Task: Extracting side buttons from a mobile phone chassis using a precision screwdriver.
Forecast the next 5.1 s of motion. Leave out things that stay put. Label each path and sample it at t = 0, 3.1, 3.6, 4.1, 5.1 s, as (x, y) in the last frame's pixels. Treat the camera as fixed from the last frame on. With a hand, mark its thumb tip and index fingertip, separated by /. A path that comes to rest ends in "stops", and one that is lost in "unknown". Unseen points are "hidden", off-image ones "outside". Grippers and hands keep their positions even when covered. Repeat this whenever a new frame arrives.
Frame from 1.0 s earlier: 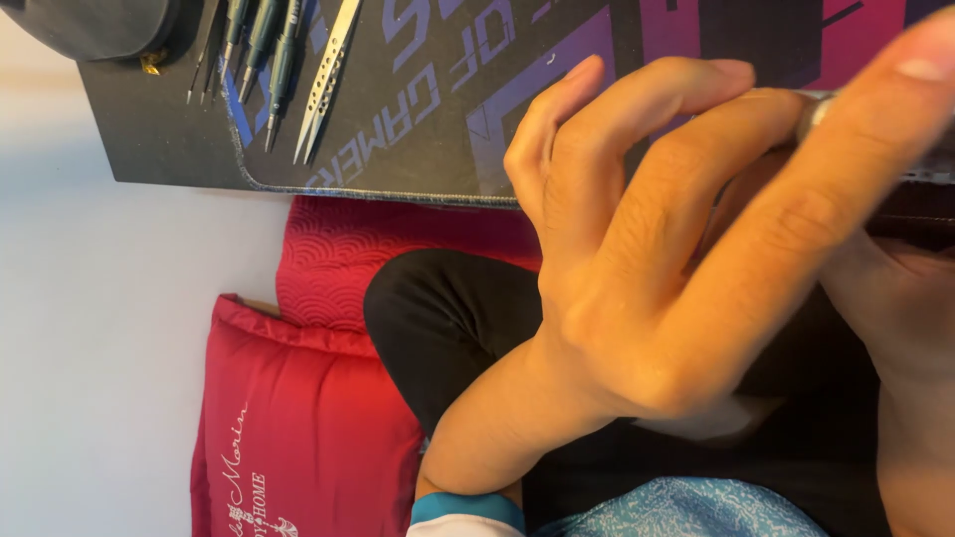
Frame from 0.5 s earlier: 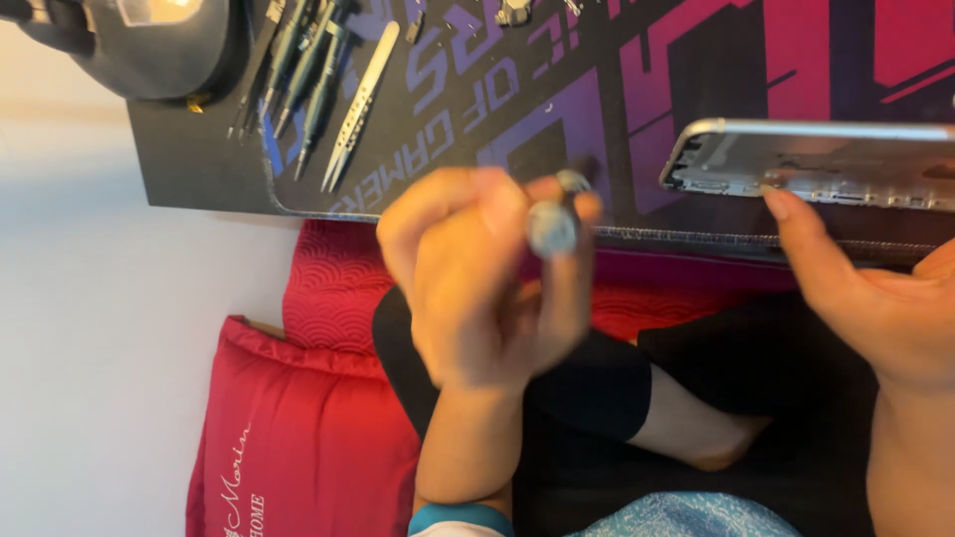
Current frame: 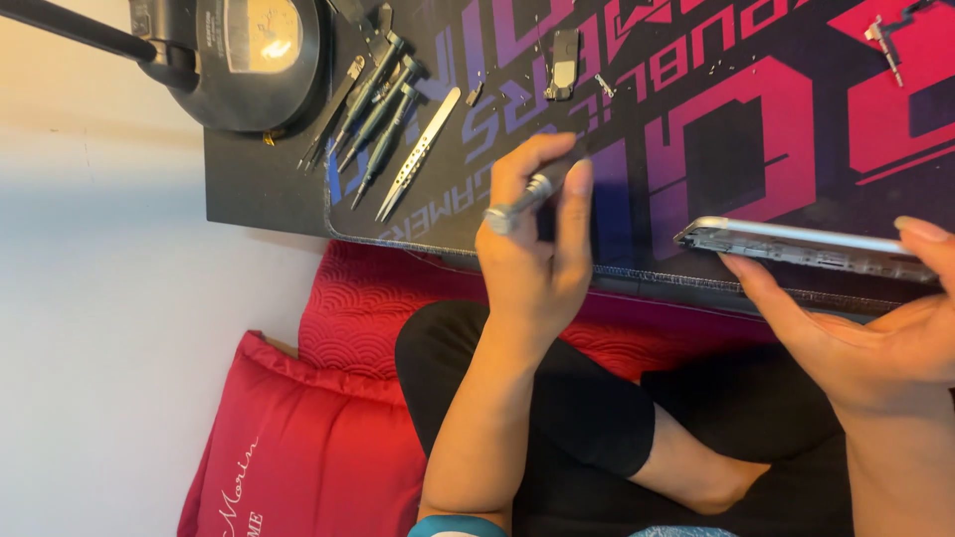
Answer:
precision screwdriver with silver cap: (540, 186) (558, 234) (575, 219) (577, 217) (709, 329)
silver phone chassis: (828, 249) (819, 211) (791, 220) (791, 218) (852, 233)
left hand: (580, 175)/(566, 146) (584, 204)/(570, 182) (597, 202)/(582, 182) (596, 199)/(581, 179) (739, 323)/(742, 304)
right hand: (739, 252)/(910, 238) (746, 214)/(875, 203) (760, 228)/(810, 205) (760, 224)/(824, 201) (769, 236)/(786, 235)

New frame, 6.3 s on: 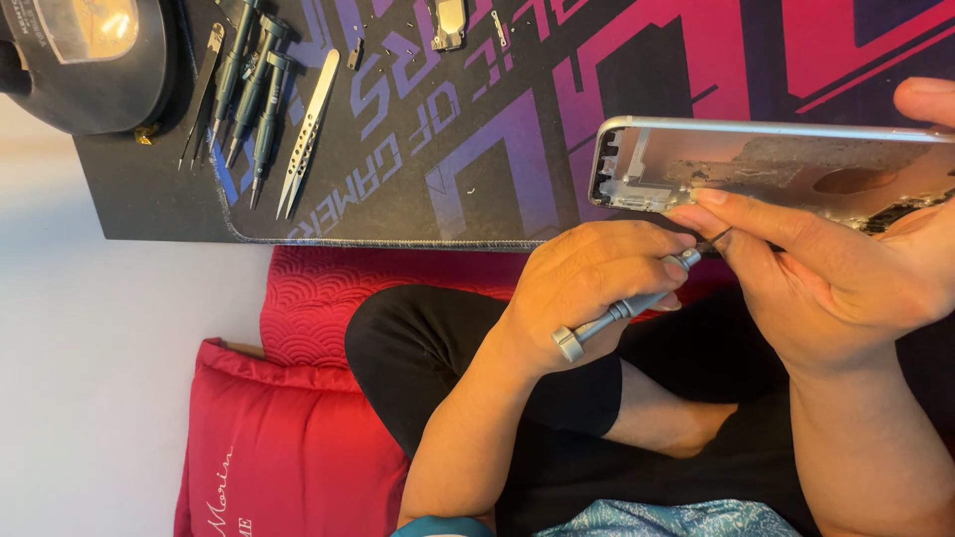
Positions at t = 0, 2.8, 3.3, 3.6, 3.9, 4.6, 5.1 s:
precision screwdriver with silver cap: (639, 301) (626, 263) (690, 233) (658, 212) (679, 173) (696, 181) (696, 200)
silver phone chassis: (783, 172) hidden (767, 194) (777, 190) (789, 185) stops
left hand: (670, 284)/(674, 273) (656, 248)/(631, 310) (757, 358)/(747, 228) (758, 185)/(771, 174) (694, 176)/(740, 144) (697, 176)/(759, 156) (686, 169)/(754, 175)

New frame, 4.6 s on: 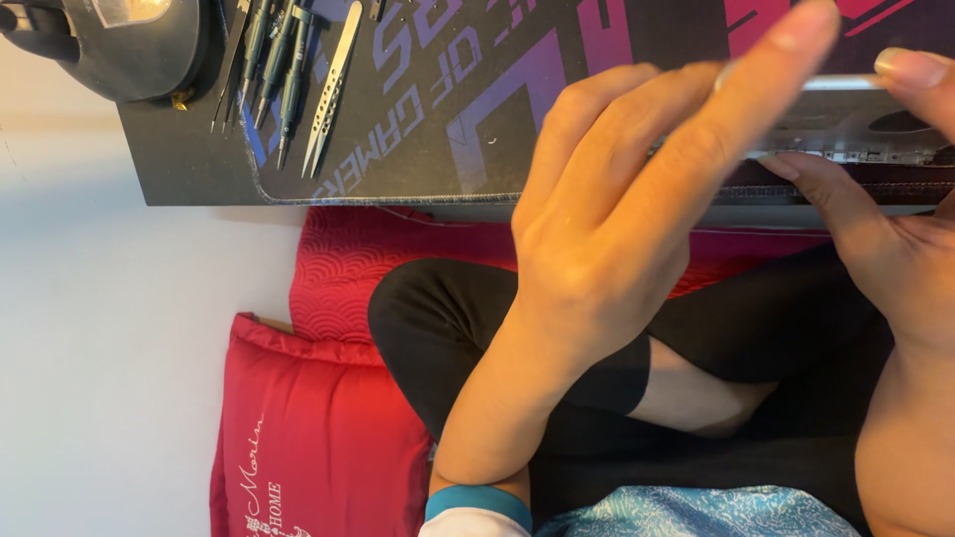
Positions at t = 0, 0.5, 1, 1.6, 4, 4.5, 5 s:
precision screwdriver with silver cap: (722, 84) (722, 107) (724, 93) (705, 90) (665, 325) (643, 312) (547, 187)
silver phone chassis: (836, 119) (835, 118) (841, 123) (838, 121) hidden (828, 109) (809, 115)
small thin metal button bracket: hidden hidden hidden hidden (711, 265) (693, 264) (564, 134)
left hand: (723, 82)/(791, 40) (712, 78)/(786, 63) (721, 75)/(788, 53) (675, 65)/(764, 42) (659, 239)/(671, 265) (626, 226)/(659, 259) (556, 170)/(561, 166)

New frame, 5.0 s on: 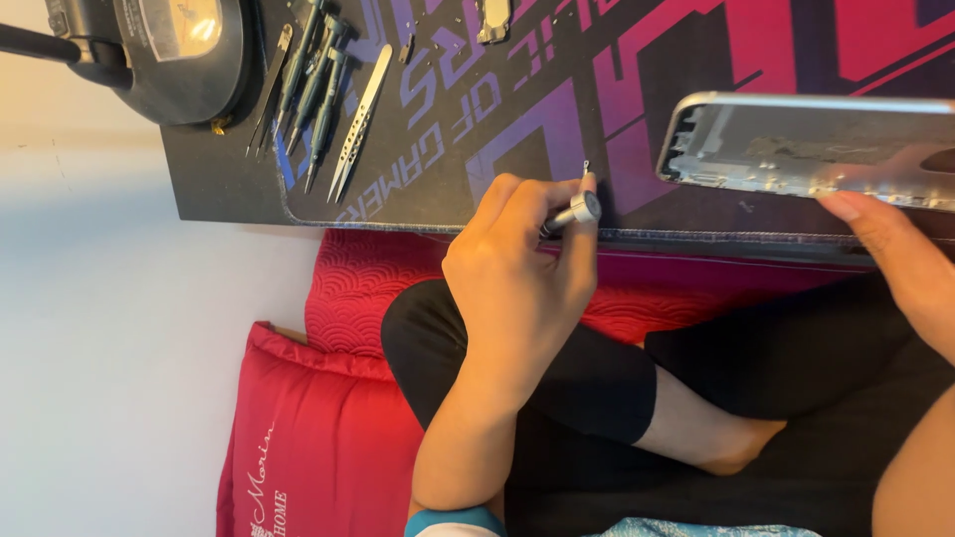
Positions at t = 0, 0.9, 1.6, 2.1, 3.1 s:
precision screwdriver with silver cap: (567, 216) (548, 196) (593, 327) (729, 292) (799, 241)
silver phone chassis: (828, 149) (812, 141) (820, 138) (831, 165) (835, 185)
small thin metal button bracket: (586, 169) hidden (665, 282) hidden hidden
left hand: (577, 200)/(581, 197) (492, 191)/(538, 178) (634, 249)/(643, 273) (715, 216)/(720, 234) (799, 201)/(793, 181)
right hand: (854, 217)/(829, 188) (848, 201)/(836, 182) (846, 198)/(821, 176) (827, 194)/(888, 211) (880, 207)/(860, 207)

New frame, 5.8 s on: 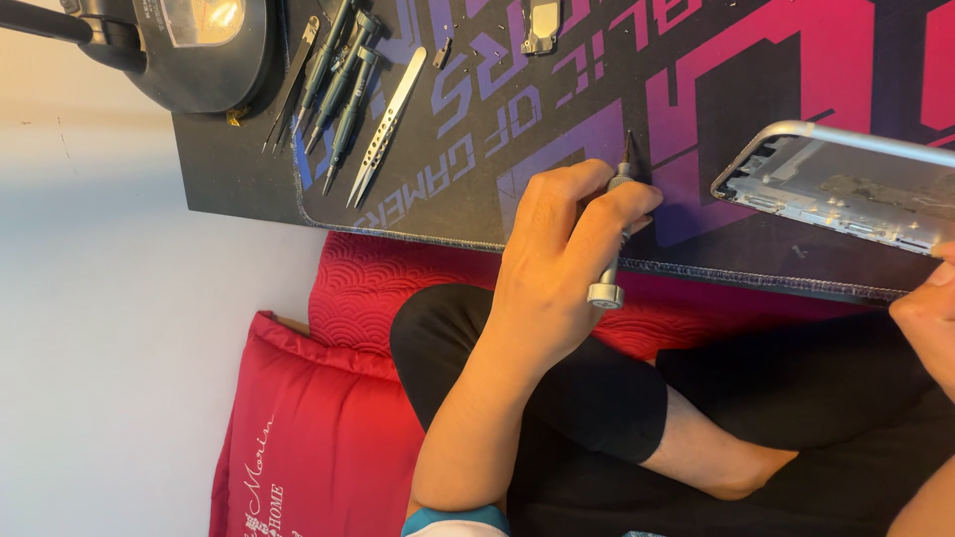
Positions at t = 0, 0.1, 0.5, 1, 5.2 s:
precision screwdriver with silver cap: (616, 224) (615, 224) (599, 237) (811, 283) (865, 361)
silver phone chassis: (851, 186) (851, 186) (851, 183) (859, 238) (887, 196)
left hand: (622, 214)/(645, 194) (621, 212)/(646, 193) (637, 219)/(633, 196) (840, 303)/(793, 305) (853, 342)/(889, 449)

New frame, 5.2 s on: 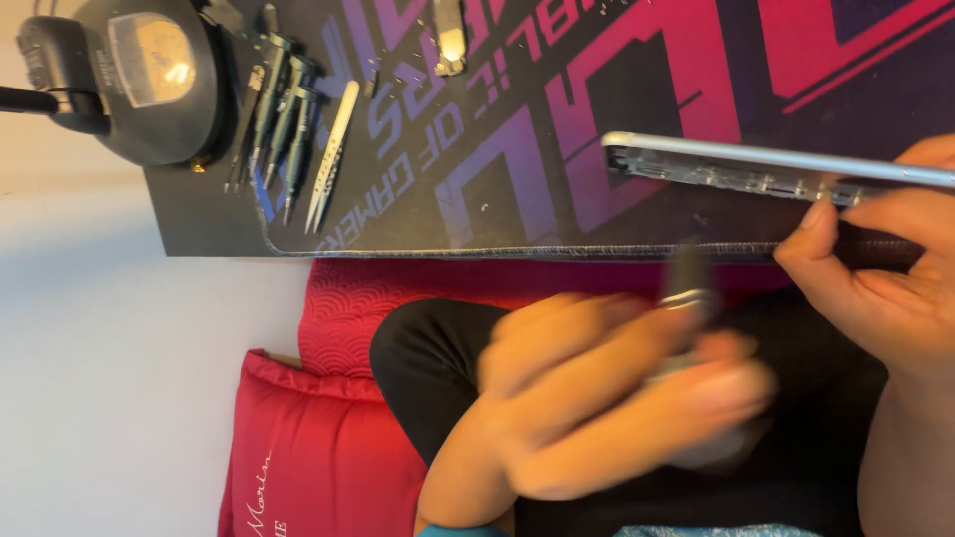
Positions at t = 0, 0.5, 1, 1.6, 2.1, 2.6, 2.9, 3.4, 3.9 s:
precision screwdriver with silver cap: (685, 306) (454, 193) (474, 115) (479, 120) (502, 180) (500, 179) (526, 244) (683, 285) (679, 284)
silver phone chassis: (791, 170) (800, 148) (776, 156) (773, 141) (773, 138) (768, 135) (781, 144) (791, 154) (790, 158)
left hand: (689, 294)/(692, 372) (498, 178)/(477, 184) (500, 101)/(494, 76) (508, 105)/(499, 79) (528, 165)/(511, 140) (525, 164)/(510, 139) (576, 232)/(561, 204) (723, 271)/(730, 262) (724, 285)/(724, 264)
right hand: (815, 215)/(833, 220) (879, 192)/(852, 176) (803, 183)/(822, 187) (794, 198)/(821, 200) (785, 193)/(808, 200) (790, 194)/(809, 200) (775, 206)/(787, 199) (778, 194)/(789, 192) (767, 188)/(786, 189)

